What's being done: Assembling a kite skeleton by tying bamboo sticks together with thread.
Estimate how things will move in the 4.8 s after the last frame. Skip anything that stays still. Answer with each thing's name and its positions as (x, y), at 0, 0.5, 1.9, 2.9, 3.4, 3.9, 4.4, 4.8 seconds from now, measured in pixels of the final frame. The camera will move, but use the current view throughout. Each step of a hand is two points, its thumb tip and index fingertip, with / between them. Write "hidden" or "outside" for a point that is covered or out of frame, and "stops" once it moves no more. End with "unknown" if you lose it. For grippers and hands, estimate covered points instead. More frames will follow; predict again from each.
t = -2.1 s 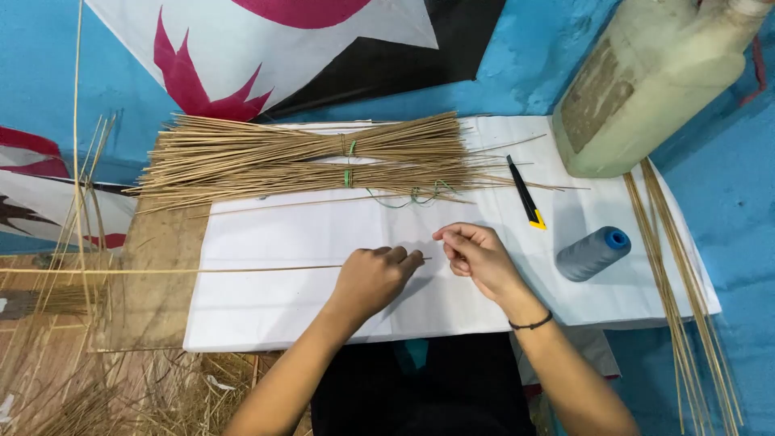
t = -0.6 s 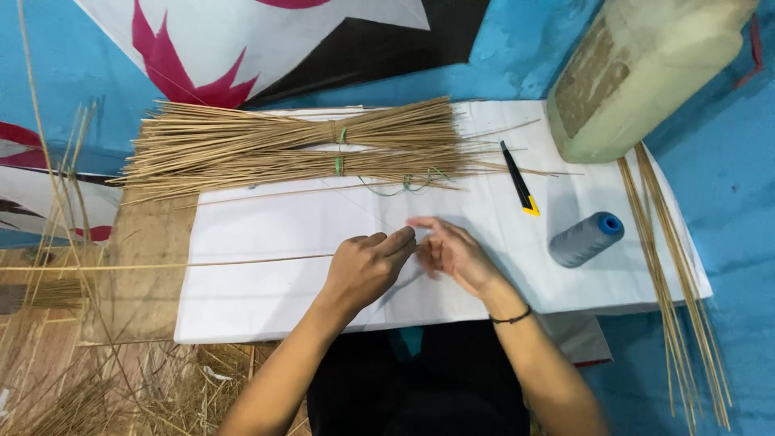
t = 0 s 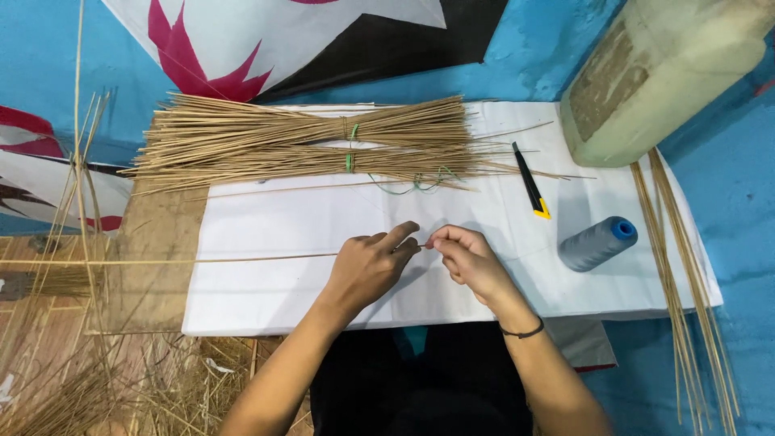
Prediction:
cross-shaped bamboo kite frame: (87, 263) (92, 262) (85, 239) (77, 241) (96, 120) (221, 76) (187, 71) (281, 70)
left hand: (408, 248)/(412, 247) (409, 245)/(413, 248) (414, 248)/(412, 252) (423, 255)/(426, 255) (430, 277)/(426, 279) (246, 149)/(207, 139) (184, 66)/(168, 49) (299, 71)/(287, 43)
right hand: (437, 243)/(428, 249) (436, 247)/(432, 251) (430, 263)/(423, 262) (462, 250)/(457, 251) (437, 292)/(439, 298) (448, 284)/(438, 291) (431, 299)/(427, 307) (439, 333)/(446, 337)

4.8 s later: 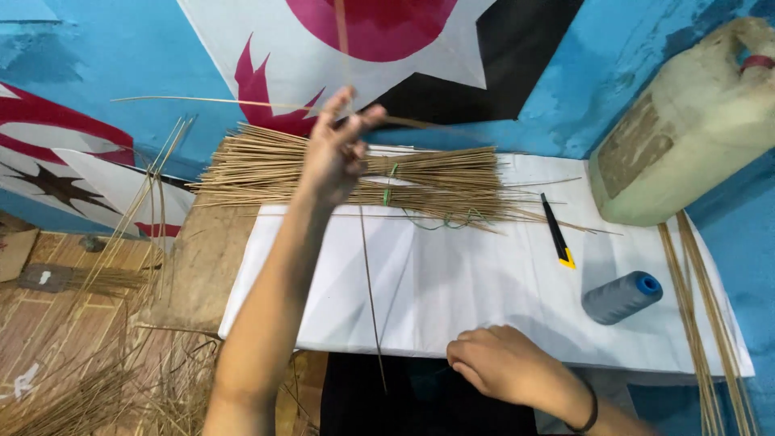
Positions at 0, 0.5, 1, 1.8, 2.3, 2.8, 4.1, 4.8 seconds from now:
cross-shaped bamboo kite frame: (345, 114) (409, 184) (410, 188) (410, 195) (367, 196) (378, 208) (424, 196) (395, 198)
left hand: (361, 116)/(352, 93) (398, 181)/(403, 179) (409, 206)/(402, 182) (430, 231)/(406, 189) (391, 228)/(363, 198) (401, 233)/(370, 192) (424, 236)/(417, 191) (399, 233)/(390, 192)
right hand: (458, 365)/(464, 370) (473, 273)/(477, 280) (440, 225)/(441, 225) (498, 229)/(497, 226) (733, 198)/(731, 194) unknown

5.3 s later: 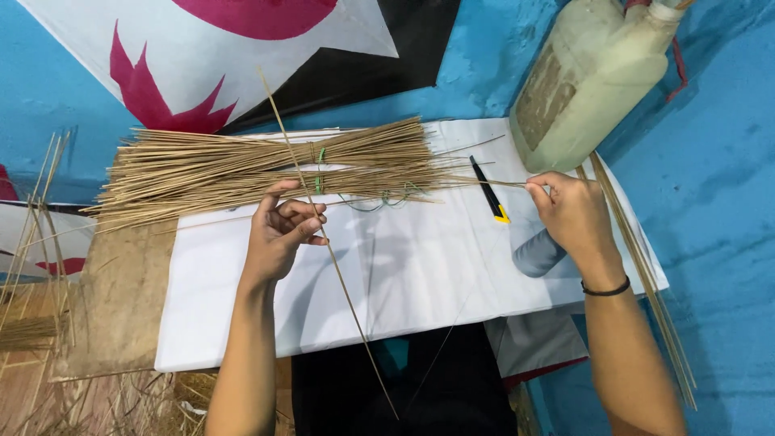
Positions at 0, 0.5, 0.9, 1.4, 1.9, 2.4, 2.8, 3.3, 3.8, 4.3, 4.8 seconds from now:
cross-shaped bamboo kite frame: (304, 185) outside (15, 261) (4, 258) outside (14, 283) (13, 285) (3, 268) (18, 260) (14, 316) (4, 300)
left hand: (317, 223)/(297, 184) (47, 238)/outside (60, 258)/(7, 268) (278, 260)/(272, 253) (366, 233)/(370, 234) (371, 238)/(376, 237) (367, 239)/(374, 239) (367, 241)/(376, 245) (376, 244)/(383, 247) (373, 246)/(378, 249) (380, 248)/(394, 240)
right hand: (532, 188)/(531, 188) (526, 183)/(529, 166) (430, 196)/(412, 196) (404, 210)/(394, 215) (385, 226)/(372, 229) (405, 232)/(393, 220) (393, 251)/(389, 251) (390, 238)/(381, 244) (398, 236)/(392, 243) (399, 250)/(394, 259) (401, 251)/(394, 260)

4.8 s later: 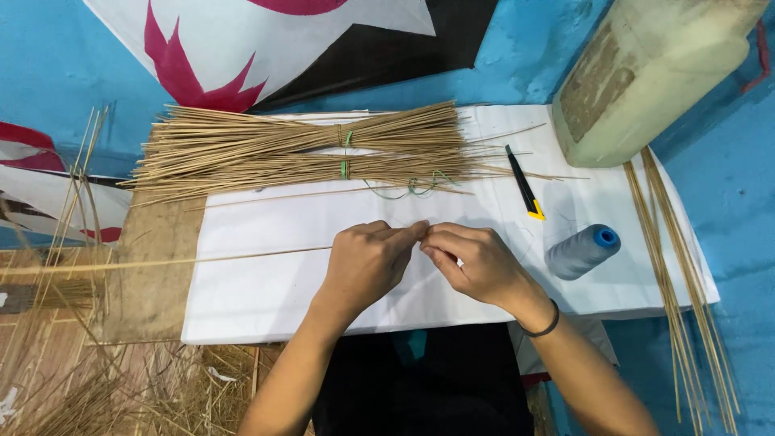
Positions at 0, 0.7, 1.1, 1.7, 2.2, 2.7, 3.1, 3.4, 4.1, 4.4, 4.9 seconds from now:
cross-shaped bamboo kite frame: (42, 270) (20, 280) (35, 285) (45, 281) (61, 285) (77, 290) (44, 287) (9, 288) (10, 105) (90, 126) (125, 131)
left hand: (405, 240)/(421, 232) (393, 241)/(414, 237) (396, 239)/(414, 233) (394, 242)/(411, 236) (399, 244)/(414, 240) (399, 242)/(412, 237) (390, 238)/(406, 230) (385, 241)/(402, 234) (403, 227)/(397, 206) (108, 112)/(42, 103) (136, 118)/(144, 112)
right hand: (427, 245)/(420, 253) (453, 245)/(449, 223) (427, 251)/(425, 252) (427, 257)/(424, 257) (418, 239)/(420, 224) (421, 239)/(416, 226) (427, 305)/(459, 315) (440, 289)/(451, 260) (426, 269)/(414, 276) (439, 283)/(429, 287) (428, 319)/(434, 320)

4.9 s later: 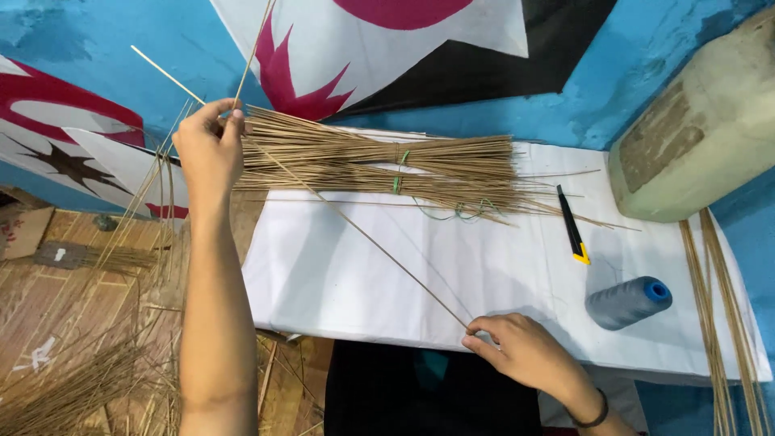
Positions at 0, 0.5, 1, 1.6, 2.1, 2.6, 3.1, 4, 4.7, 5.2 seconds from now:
cross-shaped bamboo kite frame: (230, 121) (239, 140) (393, 163) (406, 165) (445, 183) (455, 163) (459, 163) (437, 165) (430, 152) (394, 135)
left hand: (237, 112)/(243, 107) (246, 137)/(256, 122) (405, 171)/(412, 160) (416, 179)/(429, 167) (432, 188)/(464, 170) (439, 184)/(460, 141) (461, 141)/(456, 150) (442, 148)/(442, 171) (433, 143)/(430, 169) (399, 118)/(400, 146)
right hand: (464, 339)/(468, 342) (451, 353)/(459, 361) (467, 326)/(467, 329) (462, 292)/(471, 305) (465, 220)/(458, 221) (469, 173)/(464, 171) (467, 174)/(464, 173) (553, 195)/(544, 188) (658, 242)/(701, 178) (639, 232)/(644, 220)

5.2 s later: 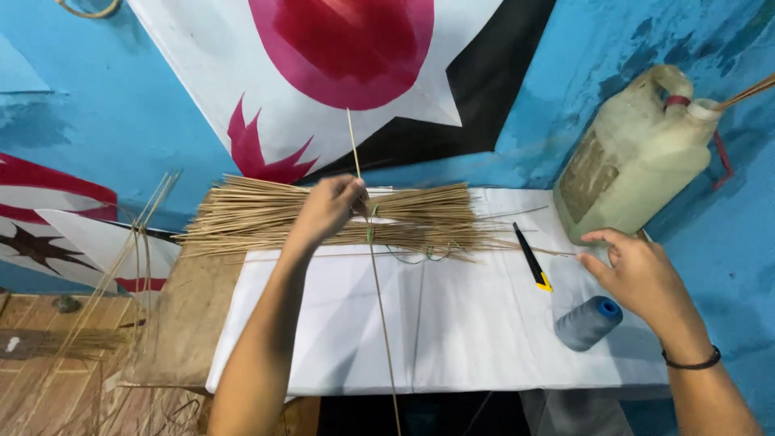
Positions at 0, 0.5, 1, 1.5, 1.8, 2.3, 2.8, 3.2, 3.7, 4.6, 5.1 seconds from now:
cross-shaped bamboo kite frame: (361, 194) (365, 203) (384, 215) (387, 216) (386, 216) (375, 215) (371, 216) (351, 224) (333, 222) (324, 219) (324, 220)
left hand: (363, 180)/(367, 203) (366, 192)/(369, 214) (388, 207)/(389, 224) (390, 210)/(393, 227) (388, 211)/(389, 232) (375, 211)/(372, 232) (361, 207)/(362, 217) (502, 236)/(506, 221) (507, 241)/(518, 233) (507, 245)/(512, 237) (506, 242)/(510, 236)
right hand: (582, 258)/(584, 247) (570, 257)/(581, 217) (566, 267)/(609, 194) (559, 262)/(607, 195) (558, 259)/(603, 189) (560, 259)/(557, 255) (559, 258)/(552, 256) (541, 244)/(534, 244) (540, 248)/(535, 247) (550, 251)/(544, 249) (542, 252)/(536, 251)

